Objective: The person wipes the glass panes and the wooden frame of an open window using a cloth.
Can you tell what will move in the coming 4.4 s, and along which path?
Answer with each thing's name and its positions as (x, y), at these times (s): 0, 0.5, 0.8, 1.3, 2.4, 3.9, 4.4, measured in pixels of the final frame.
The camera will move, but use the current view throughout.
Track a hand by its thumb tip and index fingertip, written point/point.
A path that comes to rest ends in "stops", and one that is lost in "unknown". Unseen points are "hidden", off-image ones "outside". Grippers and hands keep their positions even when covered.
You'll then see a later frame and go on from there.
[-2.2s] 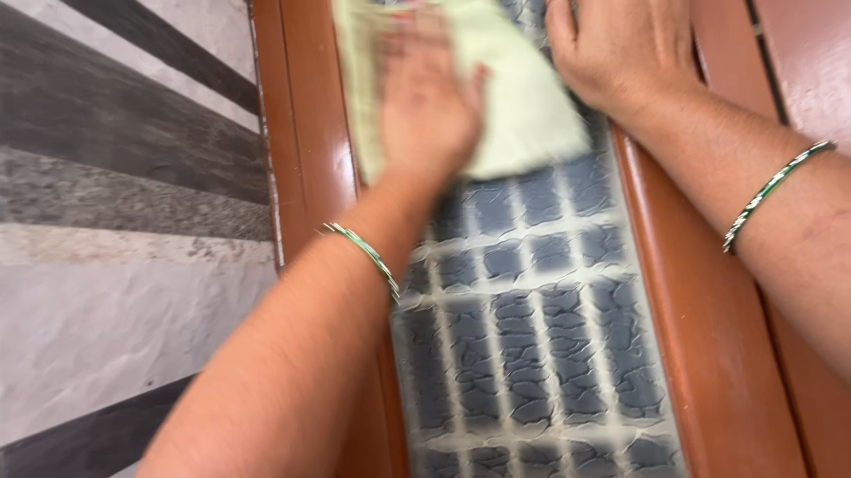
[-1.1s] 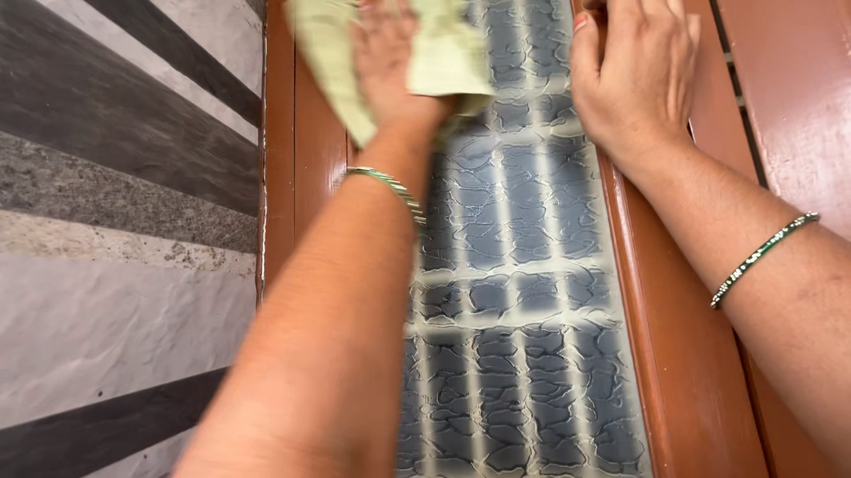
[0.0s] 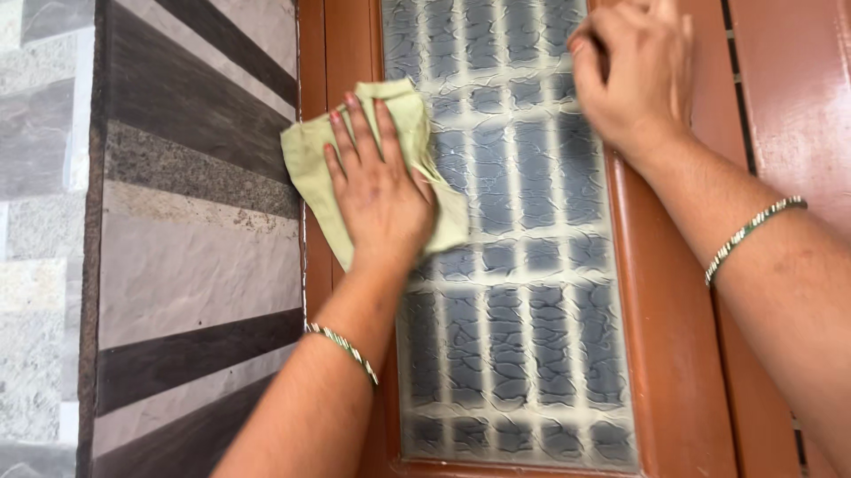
light green cloth: (375, 173) (502, 237) (493, 147) (620, 181) (554, 153) (373, 214) (367, 279)
left hand: (399, 172)/(364, 92) (515, 211)/(506, 153) (529, 132)/(488, 73) (648, 160)/(637, 88) (600, 142)/(581, 78) (406, 244)/(377, 157) (383, 265)/(354, 198)
right hand: (595, 46)/(585, 51) (604, 101)/(610, 69) (630, 101)/(642, 59) (688, 75)/(673, 67) (644, 138)/(650, 105) (604, 234)/(595, 199) (609, 237)/(599, 201)

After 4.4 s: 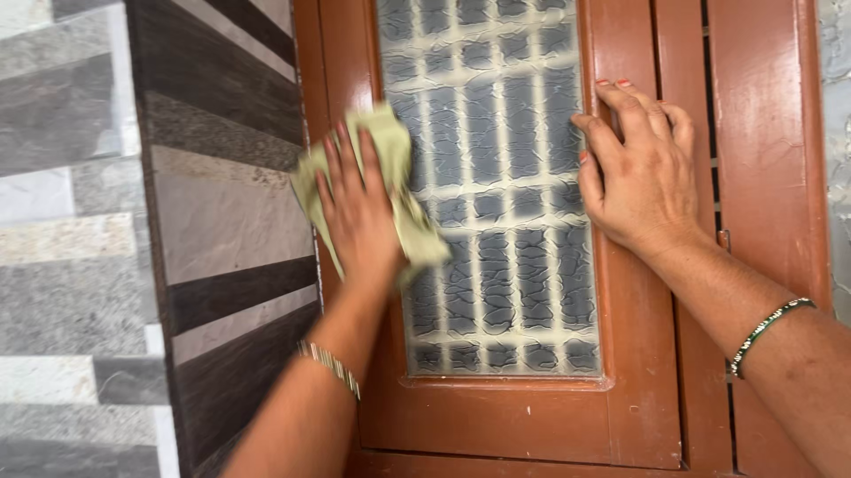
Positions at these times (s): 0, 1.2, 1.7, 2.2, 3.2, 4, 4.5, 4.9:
light green cloth: (370, 197) (553, 217) (605, 98) (605, 233) (478, 211) (408, 245) (378, 235) (379, 295)
left hand: (384, 184)/(356, 119) (573, 210)/(570, 144) (658, 103)/(650, 23) (654, 222)/(659, 154) (510, 207)/(491, 150) (440, 240)/(419, 188) (405, 223)/(378, 176) (399, 289)/(362, 241)
right hand: (588, 156)/(582, 122) (633, 166)/(627, 140) (677, 172)/(683, 145) (670, 208)/(686, 179) (620, 292)/(619, 260) (611, 301)/(610, 271) (614, 303)/(611, 273) (612, 309)/(609, 279)

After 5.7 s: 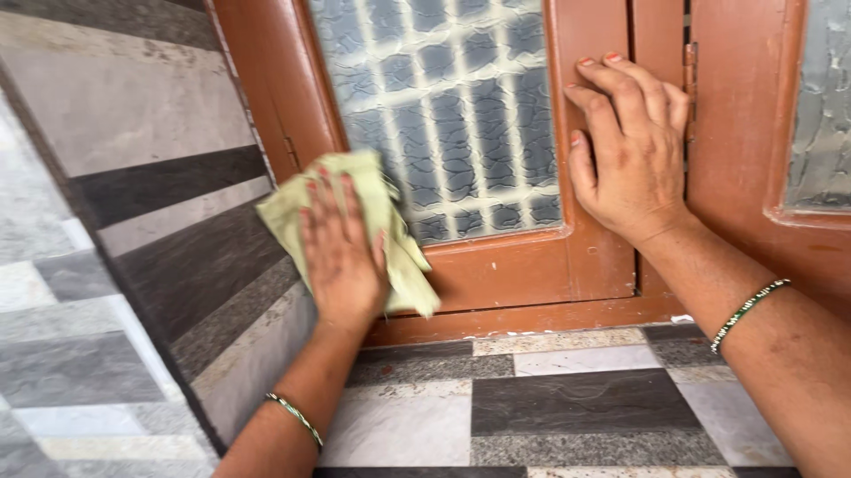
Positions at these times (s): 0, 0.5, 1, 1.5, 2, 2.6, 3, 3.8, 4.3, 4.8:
light green cloth: (348, 232) (366, 163) (387, 174) (506, 208) (521, 122) (618, 6) (604, 158) (470, 287) (519, 298) (412, 307)
left hand: (383, 225)/(341, 173) (409, 155)/(366, 93) (427, 162)/(387, 94) (542, 194)/(531, 120) (563, 118)/(559, 29) (681, 7)/outside (658, 174)/(663, 113) (370, 195)/(334, 145) (369, 197)/(331, 150) (353, 194)/(323, 154)
right hand: (581, 135)/(579, 98) (589, 135)/(584, 94) (589, 132)/(588, 95) (598, 129)/(596, 84) (609, 119)/(604, 84) (679, 60)/(699, 24) (625, 104)/(622, 77) (446, 297)/(432, 239) (496, 329)/(460, 273) (396, 337)/(374, 291)

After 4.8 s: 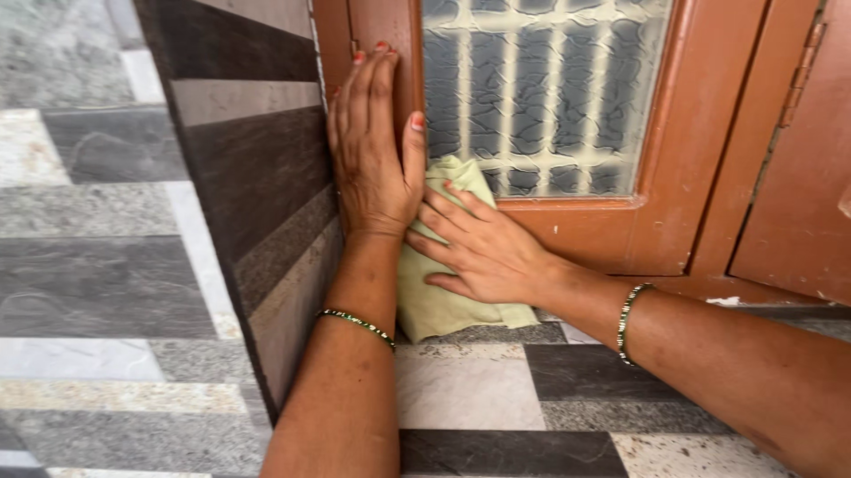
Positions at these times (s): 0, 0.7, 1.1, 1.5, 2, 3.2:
light green cloth: (452, 255) (425, 269) (477, 256) (698, 224) (703, 102) (459, 275)
left hand: (419, 109)/(390, 52) (417, 111)/(400, 65) (427, 115)/(401, 56) (438, 120)/(404, 52) (442, 130)/(409, 63) (425, 110)/(403, 62)
right hand: (431, 285)/(411, 233) (411, 286)/(410, 243) (463, 288)/(436, 225) (663, 261)/(661, 175) (711, 90)/outside (448, 285)/(449, 274)

